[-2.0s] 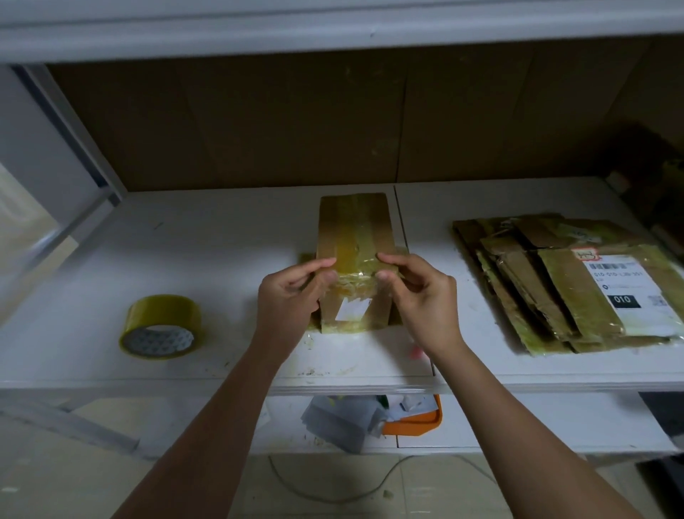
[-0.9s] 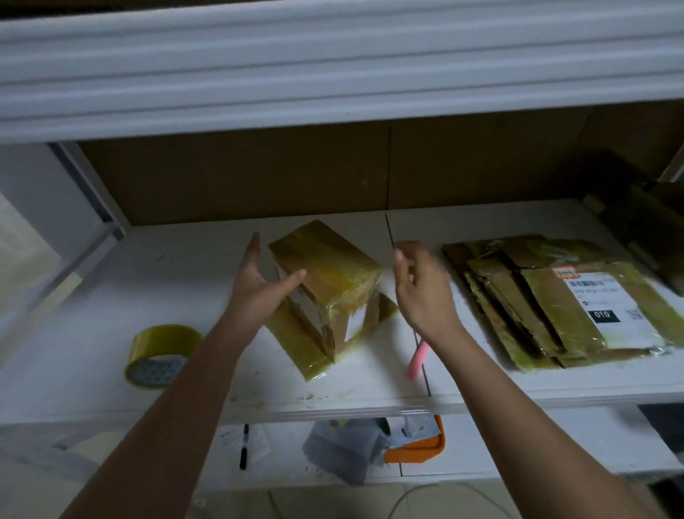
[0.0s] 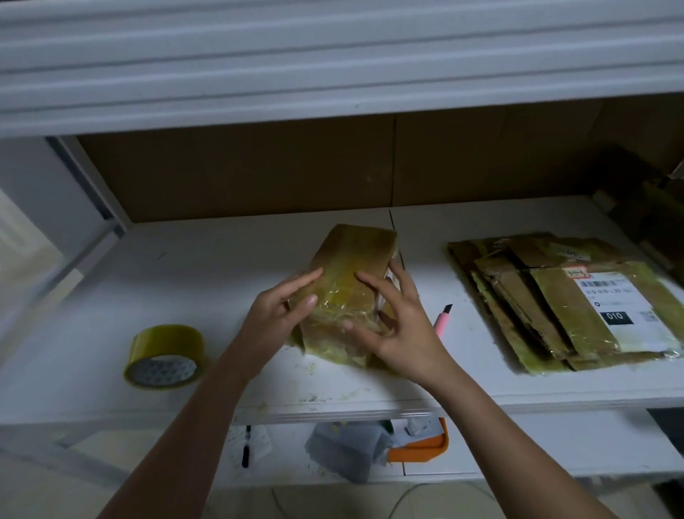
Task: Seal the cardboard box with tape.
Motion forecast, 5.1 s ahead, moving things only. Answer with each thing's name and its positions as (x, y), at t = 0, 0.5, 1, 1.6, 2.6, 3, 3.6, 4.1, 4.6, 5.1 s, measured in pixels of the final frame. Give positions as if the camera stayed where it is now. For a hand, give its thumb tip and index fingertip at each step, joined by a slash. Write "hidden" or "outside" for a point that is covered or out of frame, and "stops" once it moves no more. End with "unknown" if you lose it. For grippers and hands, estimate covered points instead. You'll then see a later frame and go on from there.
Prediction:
long taped cardboard box: (347, 291) (349, 294) (353, 294) (355, 295) (355, 297) (355, 298) (354, 298) (356, 298) (353, 269) (345, 279)
left hand: (317, 298)/(325, 272) (323, 316)/(331, 284) (340, 309)/(341, 283) (333, 311)/(338, 285) (337, 322)/(339, 288) (330, 317)/(338, 291) (336, 334)/(330, 296) (335, 315)/(334, 293) (328, 270)/(331, 254) (326, 298)/(324, 283)
right hand: (342, 321)/(353, 272) (369, 316)/(366, 270) (376, 309)/(367, 279) (380, 313)/(373, 278) (375, 314)/(378, 279) (385, 310)/(376, 282) (387, 328)/(389, 283) (378, 320)/(382, 295) (387, 224)/(395, 211) (376, 291)/(380, 271)

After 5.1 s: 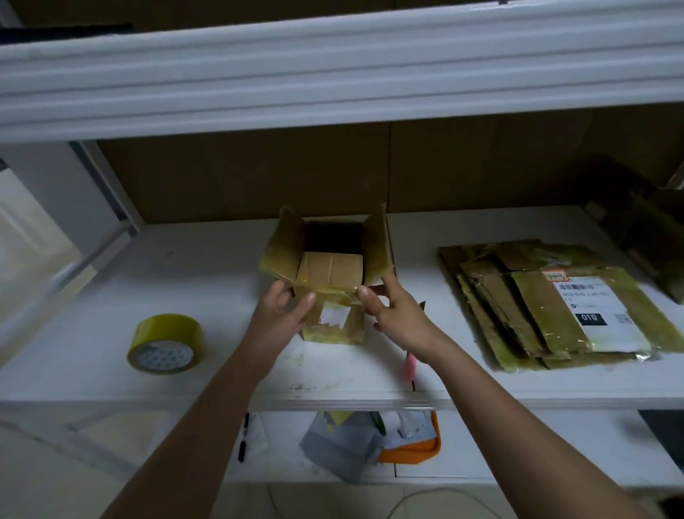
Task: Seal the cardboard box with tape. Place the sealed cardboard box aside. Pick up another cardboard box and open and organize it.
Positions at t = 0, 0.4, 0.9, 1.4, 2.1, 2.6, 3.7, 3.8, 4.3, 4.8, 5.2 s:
long taped cardboard box: (331, 276) (327, 280) (399, 263) outside outside outside outside stops
cardboard box with 010 label: (586, 310) (586, 310) (586, 310) (586, 310) (586, 310) (586, 310) (586, 310) (586, 310) (683, 297) (666, 256) (445, 295)
left hand: (312, 292)/(311, 278) (289, 281)/(301, 284) (355, 289)/(362, 267) (585, 345)/(580, 301) outside outside outside/(679, 285) outside/(659, 280) (569, 342)/(535, 297) (491, 294)/(473, 275) (361, 290)/(336, 253)
right hand: (357, 287)/(364, 269) (348, 295)/(358, 271) (442, 294)/(456, 255) outside outside outside outside outside (668, 334)/(683, 338) (681, 291)/outside (493, 279)/(508, 256)

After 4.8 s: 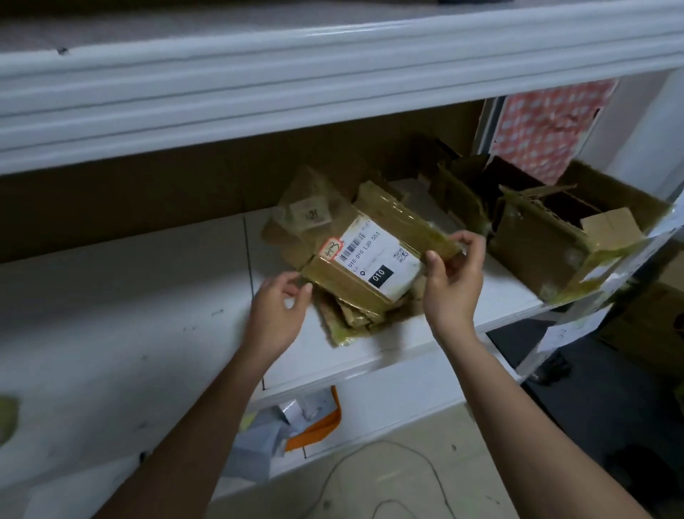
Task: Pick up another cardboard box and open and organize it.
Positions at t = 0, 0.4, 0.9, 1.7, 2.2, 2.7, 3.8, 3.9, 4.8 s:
cardboard box with 010 label: (361, 246) (218, 310) (57, 351) (49, 362) (51, 367) (73, 351) (94, 360) (93, 359) (88, 362)
left hand: (309, 285)/(297, 268) (164, 316)/(125, 284) (8, 358)/(12, 309) (27, 356)/outside (31, 357)/(27, 344) (52, 344)/(59, 321) (70, 335)/(72, 316) (70, 333)/(71, 314) (17, 331)/(16, 299)
right hand: (433, 254)/(447, 239) (289, 277)/(291, 255) (119, 305)/(147, 270) (121, 314)/(137, 262) (104, 319)/(114, 314) (135, 311)/(134, 288) (162, 303)/(160, 303) (160, 302)/(157, 301) (147, 296)/(174, 302)

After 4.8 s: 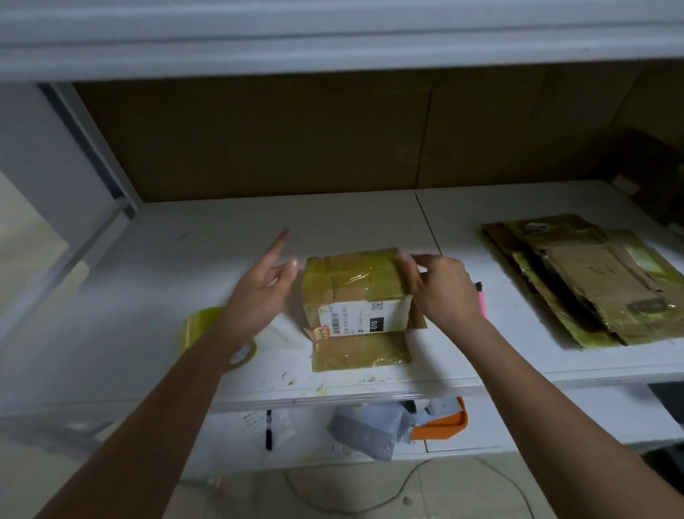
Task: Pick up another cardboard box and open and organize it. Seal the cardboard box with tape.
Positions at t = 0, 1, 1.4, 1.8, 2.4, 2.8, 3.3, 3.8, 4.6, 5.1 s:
cardboard box with 010 label: (357, 305) (338, 294) (338, 294) (338, 294) (370, 304) (375, 302) (378, 305) (382, 304) (368, 302) (361, 304)
yellow tape roll: (212, 338) (214, 342) (182, 351) (237, 270) (345, 254) (351, 249) (351, 255) (350, 253) (310, 256) (265, 304)
left hand: (297, 260)/(291, 230) (228, 318)/(228, 321) (170, 324)/(182, 326) (231, 237)/(238, 237) (353, 217)/(357, 215) (349, 277)/(341, 250) (344, 278)/(345, 250) (344, 277)/(346, 249) (293, 259)/(302, 215) (252, 303)/(273, 275)
right hand: (401, 252)/(405, 264) (297, 330)/(281, 316) (243, 308)/(240, 305) (324, 237)/(307, 233) (402, 247)/(409, 237) (413, 260)/(413, 252) (409, 270)/(408, 264) (416, 263)/(409, 255) (371, 304)/(389, 253) (377, 304)/(385, 256)

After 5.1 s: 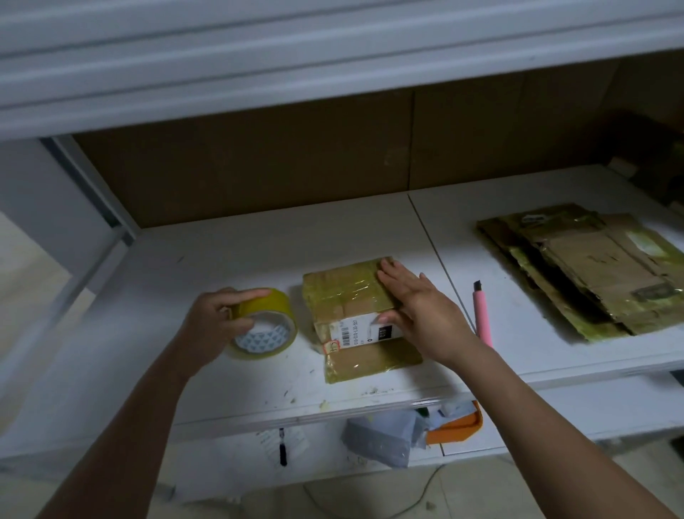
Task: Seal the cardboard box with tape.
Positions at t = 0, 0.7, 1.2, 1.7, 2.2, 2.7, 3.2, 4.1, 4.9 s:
cardboard box with 010 label: (356, 316) (354, 290) (354, 285) (354, 284) (353, 281) stops
yellow tape roll: (262, 323) (289, 353) (296, 365) (300, 364) (303, 370) (315, 365) (321, 364) (314, 370) (309, 367)
pink utility knife: (482, 316) (482, 316) (482, 316) (482, 316) (482, 316) (482, 316) (482, 316) (375, 281) (385, 315)
left hand: (249, 323)/(267, 294) (309, 308)/(295, 301) (321, 316)/(314, 326) (313, 314)/(313, 319) (313, 317)/(306, 327) (316, 315)/(318, 331) (328, 312)/(328, 322) (318, 318)/(317, 330) (319, 321)/(319, 326)
right hand: (372, 314)/(378, 264) (340, 322)/(351, 280) (354, 317)/(354, 271) (337, 294)/(357, 263) (326, 298)/(354, 278) (333, 297)/(345, 269) (457, 289)/(440, 273) (351, 276)/(346, 267) (364, 321)/(369, 323)

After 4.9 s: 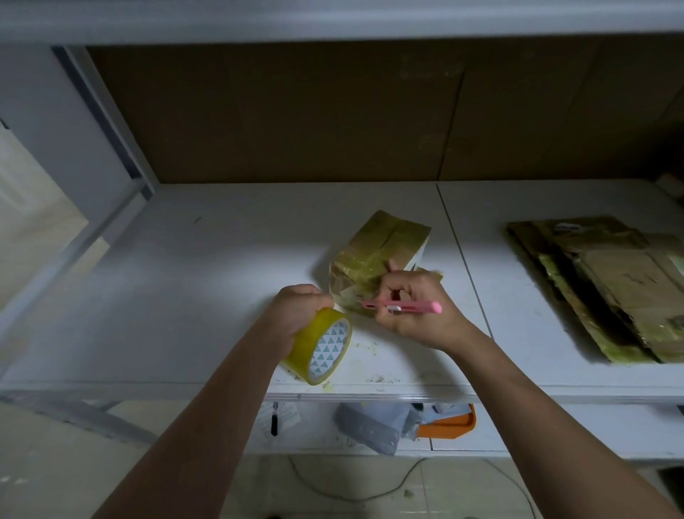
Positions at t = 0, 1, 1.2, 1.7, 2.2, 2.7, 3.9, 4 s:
cardboard box with 010 label: (377, 262) (377, 262) (377, 262) (377, 262) (377, 262) (377, 262) (373, 277) (375, 278)
yellow tape roll: (320, 347) (309, 362) (312, 366) (307, 374) (258, 347) (211, 337) (230, 320) (230, 320)
pink utility knife: (404, 306) (483, 324) (478, 333) (476, 327) stops
left hand: (333, 302)/(332, 306) (330, 313)/(328, 318) (334, 312)/(335, 322) (319, 311)/(325, 327) (249, 331)/(234, 356) (238, 288)/(220, 303) (338, 319)/(379, 281) (347, 312)/(380, 279)
right hand: (380, 308)/(386, 311) (461, 311)/(453, 305) (484, 333)/(478, 302) (327, 328)/(331, 343) (295, 309)/(299, 330) (267, 306)/(275, 321) (415, 308)/(393, 271) (414, 303)/(394, 273)

